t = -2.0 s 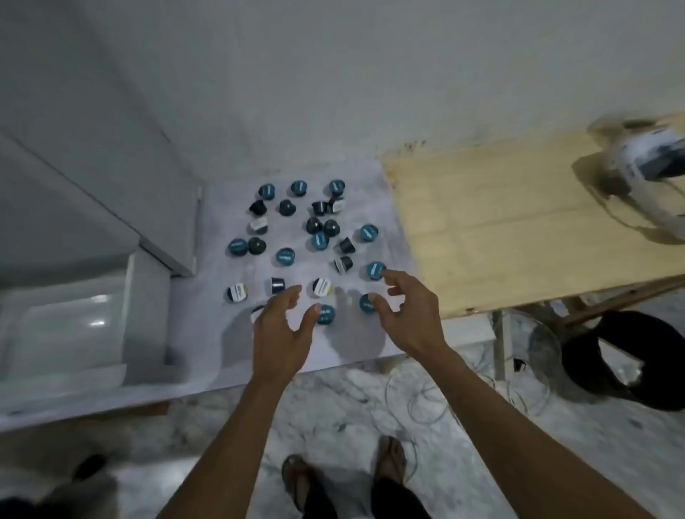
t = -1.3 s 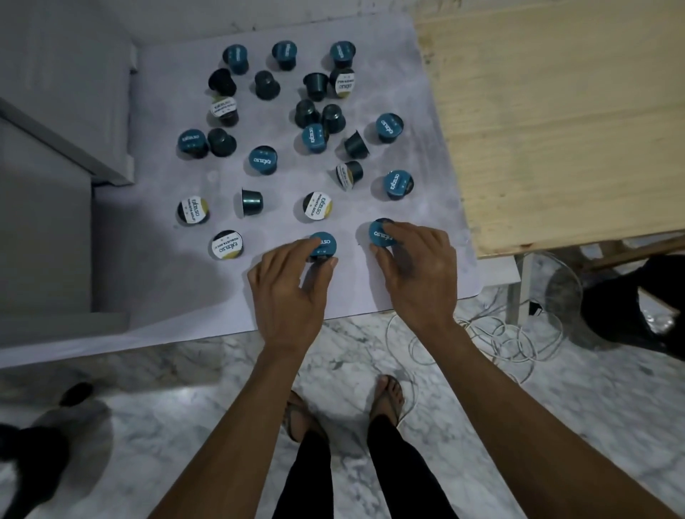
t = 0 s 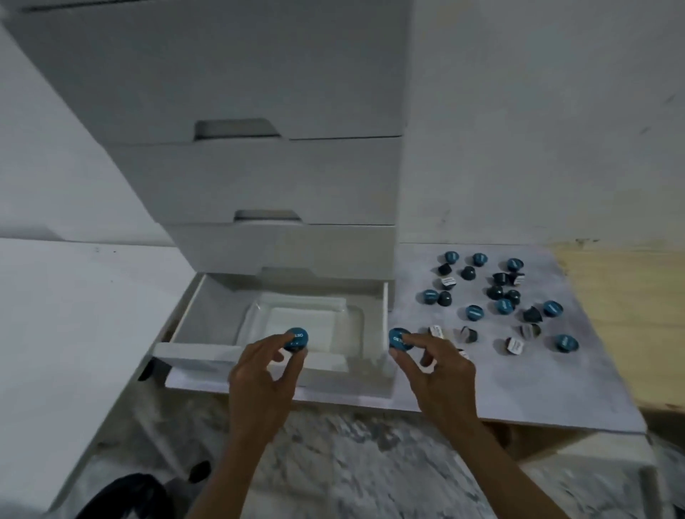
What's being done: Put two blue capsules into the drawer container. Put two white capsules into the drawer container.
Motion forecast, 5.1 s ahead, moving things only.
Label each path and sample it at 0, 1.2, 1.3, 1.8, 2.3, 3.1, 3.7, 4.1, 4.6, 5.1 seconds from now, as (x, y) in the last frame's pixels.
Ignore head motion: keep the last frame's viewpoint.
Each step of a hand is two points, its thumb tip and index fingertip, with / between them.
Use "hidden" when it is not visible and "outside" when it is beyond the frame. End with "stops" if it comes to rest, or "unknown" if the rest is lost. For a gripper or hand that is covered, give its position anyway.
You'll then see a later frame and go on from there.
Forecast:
blue coffee capsule: (295, 339) (256, 338) (256, 341) (245, 352) stops
blue coffee capsule: (399, 339) (274, 345) (272, 346) (267, 357) stops
left hand: (303, 355)/(293, 337) (251, 343)/(254, 337) (249, 346)/(252, 340) (245, 346)/(247, 340) (245, 344)/(255, 333) (325, 286)/(323, 271) (463, 356)/(453, 338) (464, 374)/(452, 351) (463, 366)/(454, 354) (463, 363)/(454, 352)
right hand: (396, 352)/(405, 339) (271, 347)/(271, 341) (271, 349)/(271, 343) (268, 356)/(268, 350) (265, 353)/(268, 345) (354, 299)/(367, 284) (530, 354)/(536, 344) (509, 361)/(518, 345) (506, 357)/(511, 345) (504, 347)/(508, 341)

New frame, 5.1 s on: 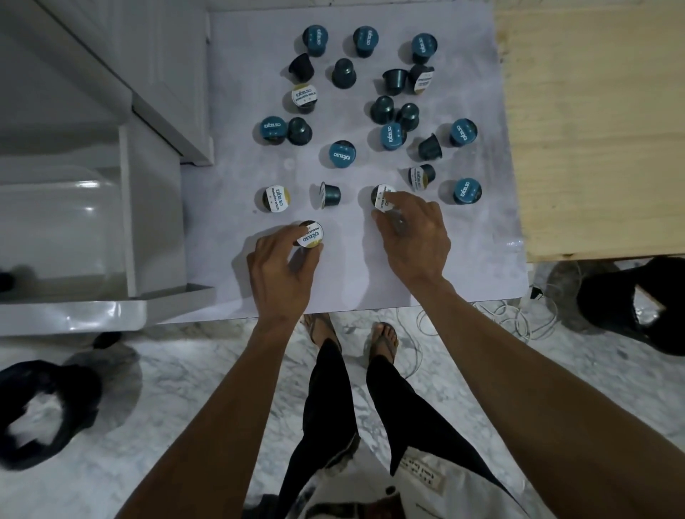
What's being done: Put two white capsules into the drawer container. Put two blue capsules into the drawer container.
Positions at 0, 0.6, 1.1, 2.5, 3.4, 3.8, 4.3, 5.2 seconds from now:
white-lidded coffee capsule: (308, 234) (308, 240) (33, 225) (11, 255) (17, 285) stops
white-lidded coffee capsule: (383, 198) (382, 210) (190, 184) (47, 261) (48, 284) stops
left hand: (318, 244)/(306, 229) (318, 255)/(301, 237) (58, 257)/outside outside outside/(1, 269) outside outside (287, 148)/(273, 115)
right hand: (380, 210)/(389, 198) (378, 223)/(388, 212) (187, 216)/(202, 193) (39, 274)/(33, 258) (36, 277)/(28, 269) (3, 261)/(8, 239) outside (354, 148)/(366, 116)

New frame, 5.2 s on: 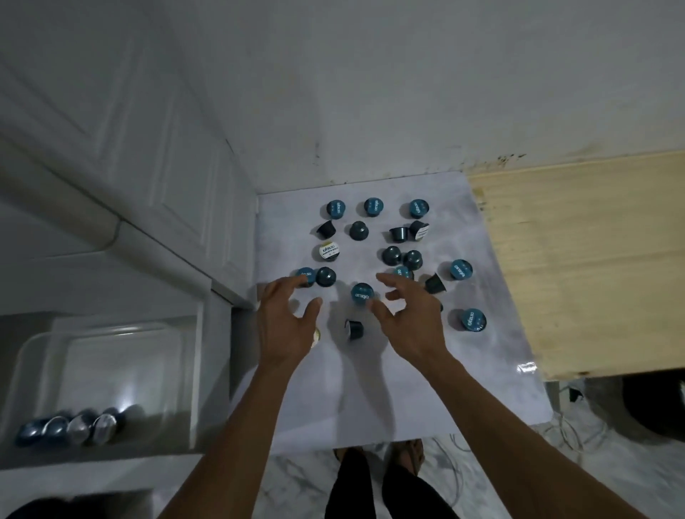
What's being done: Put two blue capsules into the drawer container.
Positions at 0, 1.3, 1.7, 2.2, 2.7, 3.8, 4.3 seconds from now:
blue coffee capsule: (305, 277) (292, 321) (63, 402) (87, 374) (114, 378) (129, 425) (132, 420)
blue coffee capsule: (362, 293) (367, 310) (175, 380) (135, 377) (137, 373) (147, 423) (155, 417)
left hand: (319, 301)/(309, 279) (301, 336)/(288, 319) (78, 414)/(61, 398) (89, 386)/(89, 373) (108, 397)/(108, 380) (120, 417)/(132, 401) (98, 395)/(101, 377)
right hand: (371, 299)/(379, 274) (367, 324)/(371, 307) (175, 404)/(174, 378) (125, 386)/(130, 375) (134, 381)/(138, 375) (138, 404)/(140, 413) (111, 381)/(118, 351)

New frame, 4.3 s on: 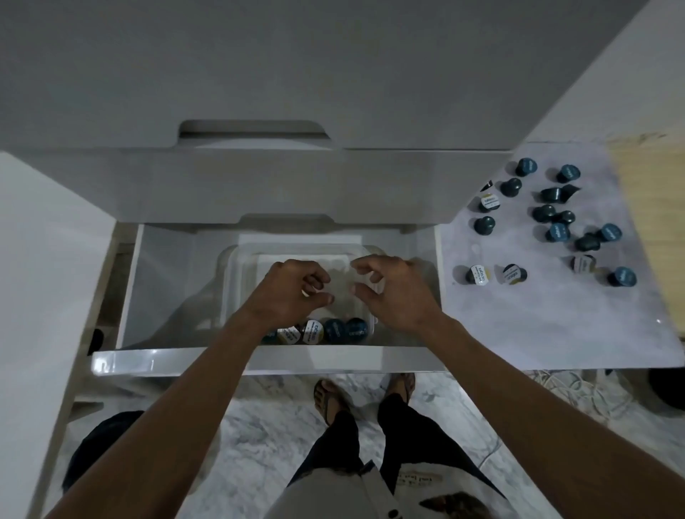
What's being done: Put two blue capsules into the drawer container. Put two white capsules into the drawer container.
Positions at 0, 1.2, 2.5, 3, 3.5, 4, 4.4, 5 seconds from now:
white-lidded coffee capsule: (477, 275) (477, 275) (492, 274) (555, 285) (226, 345) (225, 297) (247, 293) (250, 297)
white-lidded coffee capsule: (515, 274) (515, 274) (520, 266) (599, 269) (392, 310) (290, 282) (280, 289) (279, 293)
left hand: (332, 298)/(328, 284) (498, 293)/(490, 269) (503, 282)/(492, 271) (568, 299)/(550, 282) (242, 359)/(224, 349) (229, 309)/(223, 296) (250, 302)/(250, 290) (246, 310)/(245, 298)
right hand: (353, 285)/(352, 261) (551, 289)/(539, 260) (525, 274)/(529, 266) (602, 284)/(610, 269) (392, 331)/(400, 313) (287, 291)/(291, 283) (277, 297)/(276, 285) (288, 302)/(280, 294)

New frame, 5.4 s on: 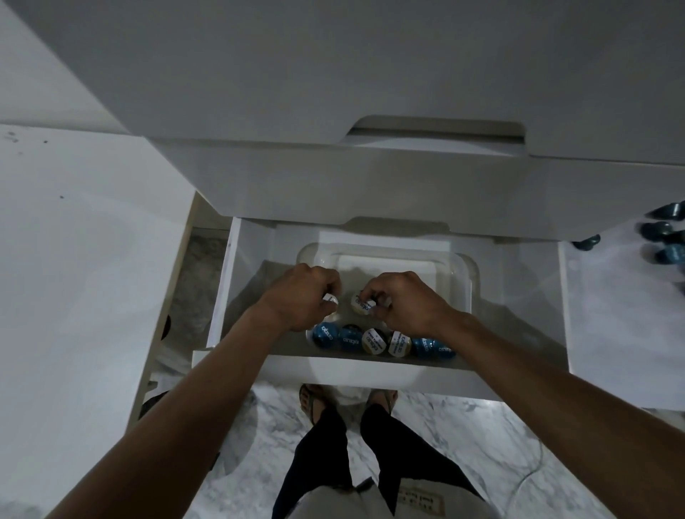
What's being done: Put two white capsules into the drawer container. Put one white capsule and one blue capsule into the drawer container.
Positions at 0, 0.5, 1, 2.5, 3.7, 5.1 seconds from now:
white-lidded coffee capsule: (365, 305) (350, 312) stops
left hand: (336, 303)/(338, 295) (335, 301)/(340, 285) (344, 290)/(337, 268) outside outside outside
right hand: (373, 310)/(362, 301) (362, 309)/(351, 299) (372, 294)/(375, 265) outside outside outside

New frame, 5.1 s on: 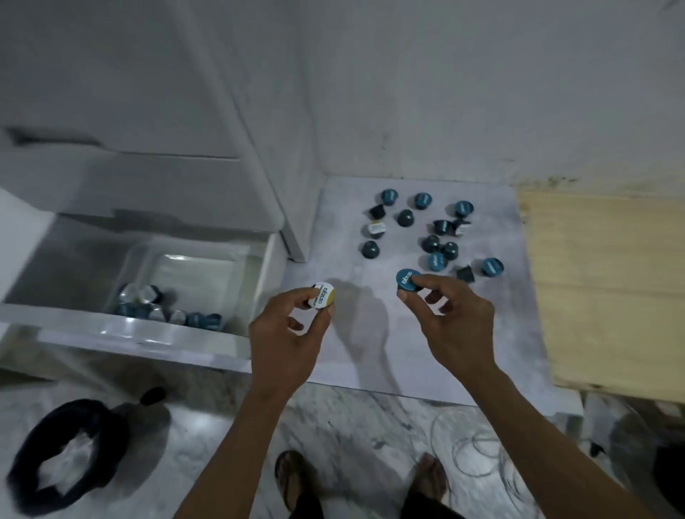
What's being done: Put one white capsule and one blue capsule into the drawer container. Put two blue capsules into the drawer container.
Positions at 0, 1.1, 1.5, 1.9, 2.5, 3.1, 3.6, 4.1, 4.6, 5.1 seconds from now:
white-lidded coffee capsule: (320, 295) (129, 275) (153, 283) (154, 288) (151, 294) (149, 298) (149, 298) (149, 298) hidden hidden
blue coffee capsule: (408, 280) (168, 283) (176, 286) (182, 292) (176, 298) (175, 301) (175, 301) (175, 301) hidden hidden
left hand: (329, 305)/(321, 291) (132, 287)/(132, 274) (152, 295)/(156, 282) (148, 300)/(158, 284) (150, 291)/(155, 284) (135, 276)/(140, 263) (221, 265)/(219, 255) (394, 286)/(392, 275) (435, 266)/(427, 244) (442, 266)/(434, 258)
right hand: (404, 294)/(415, 282) (166, 291)/(168, 282) (176, 295)/(179, 287) (193, 301)/(183, 295) (180, 299)/(177, 294) (155, 278)/(161, 265) (251, 267)/(259, 255) (469, 281)/(473, 275) (484, 273)/(489, 254) (474, 268)/(485, 262)

